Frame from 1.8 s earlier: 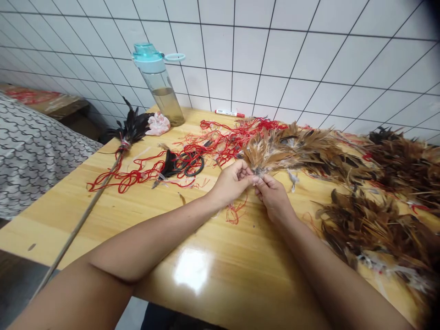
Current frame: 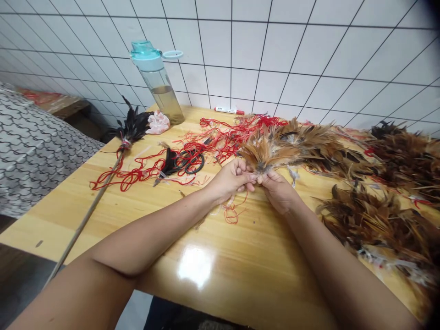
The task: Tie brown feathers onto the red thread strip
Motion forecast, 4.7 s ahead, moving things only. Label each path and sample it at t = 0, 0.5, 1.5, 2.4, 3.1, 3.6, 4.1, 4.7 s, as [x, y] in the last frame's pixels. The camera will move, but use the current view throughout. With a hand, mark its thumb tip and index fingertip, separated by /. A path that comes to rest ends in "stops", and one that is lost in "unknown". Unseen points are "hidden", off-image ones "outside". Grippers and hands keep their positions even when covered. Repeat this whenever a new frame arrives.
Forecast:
left hand: [263, 176]/[245, 170] [261, 179]/[253, 173] [257, 179]/[255, 177] [256, 180]/[252, 181] [251, 174]/[250, 182] [257, 180]/[252, 184] [250, 168]/[247, 175] [254, 175]/[252, 178]
right hand: [257, 175]/[257, 179] [263, 168]/[264, 175] [267, 167]/[269, 176] [259, 182]/[254, 185] [257, 178]/[261, 176] [260, 186]/[252, 188] [250, 182]/[253, 182] [253, 178]/[259, 179]

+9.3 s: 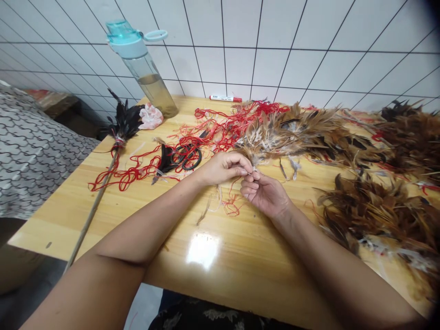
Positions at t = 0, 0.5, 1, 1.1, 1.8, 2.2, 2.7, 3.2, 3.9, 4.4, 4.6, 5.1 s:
left hand: [249, 174]/[250, 173] [249, 168]/[253, 169] [248, 163]/[252, 162] [248, 163]/[252, 162] [251, 165]/[251, 164] [252, 166]/[251, 165] [249, 171]/[247, 172] [247, 171]/[249, 174] [251, 170]/[251, 171] [249, 166]/[253, 164] [249, 165]/[252, 164] [248, 169]/[252, 167]
right hand: [249, 174]/[257, 175] [249, 173]/[258, 176] [247, 173]/[253, 177] [247, 172]/[252, 177] [246, 174]/[248, 178] [249, 171]/[253, 179] [252, 172]/[261, 179] stops

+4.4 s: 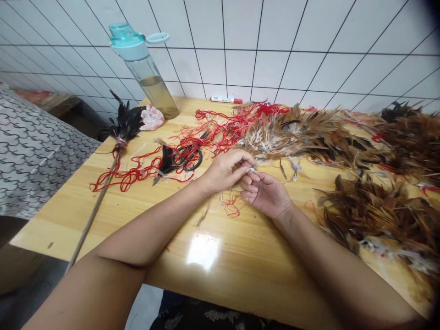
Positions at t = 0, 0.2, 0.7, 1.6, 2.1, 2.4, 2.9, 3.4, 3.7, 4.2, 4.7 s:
right hand: [252, 172]/[260, 180] [252, 173]/[259, 180] [251, 174]/[258, 181] [248, 174]/[254, 180] [248, 176]/[255, 180] [248, 175]/[254, 180] [247, 175]/[253, 181] [245, 170]/[249, 182] [239, 174]/[241, 187] [262, 166]/[258, 166] [253, 171]/[251, 173]

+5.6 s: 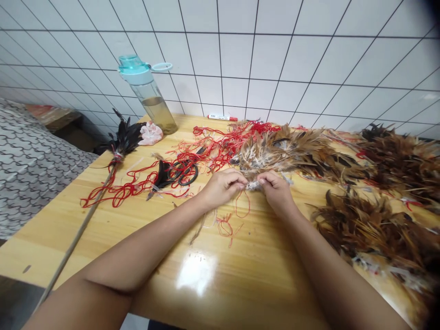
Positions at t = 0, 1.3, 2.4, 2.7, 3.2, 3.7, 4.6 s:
small bunch of brown feathers: [252, 175] [249, 175] [252, 179] [253, 179] [254, 178] [243, 170] [244, 172]
left hand: [244, 185]/[247, 187] [237, 178]/[239, 180] [250, 189]/[244, 191] [250, 190]/[244, 192] [252, 194]/[246, 195] [250, 190]/[249, 188] [251, 190]/[248, 185]
right hand: [261, 180]/[256, 183] [254, 185]/[253, 188] [258, 187]/[253, 194] [261, 185]/[254, 190] [265, 178]/[261, 185] [252, 187]/[250, 187] [245, 189]/[243, 189]

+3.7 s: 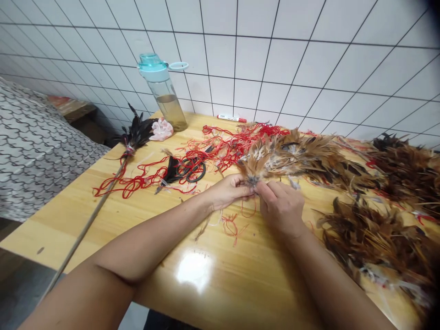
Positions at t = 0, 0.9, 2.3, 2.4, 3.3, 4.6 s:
small bunch of brown feathers: [252, 171] [252, 173] [281, 166] [313, 165] [430, 266] [429, 265]
long strip of strung brown feathers: [301, 157] [300, 157] [306, 161] [288, 156] [273, 161] [277, 161]
left hand: [259, 191]/[257, 189] [259, 191]/[255, 187] [253, 185]/[251, 175] [251, 184]/[251, 174] [245, 183]/[249, 179] [241, 180]/[244, 177]
right hand: [261, 188]/[258, 188] [252, 190]/[249, 190] [268, 184]/[263, 189] [290, 192]/[283, 195] [415, 301]/[416, 318] [433, 281]/outside

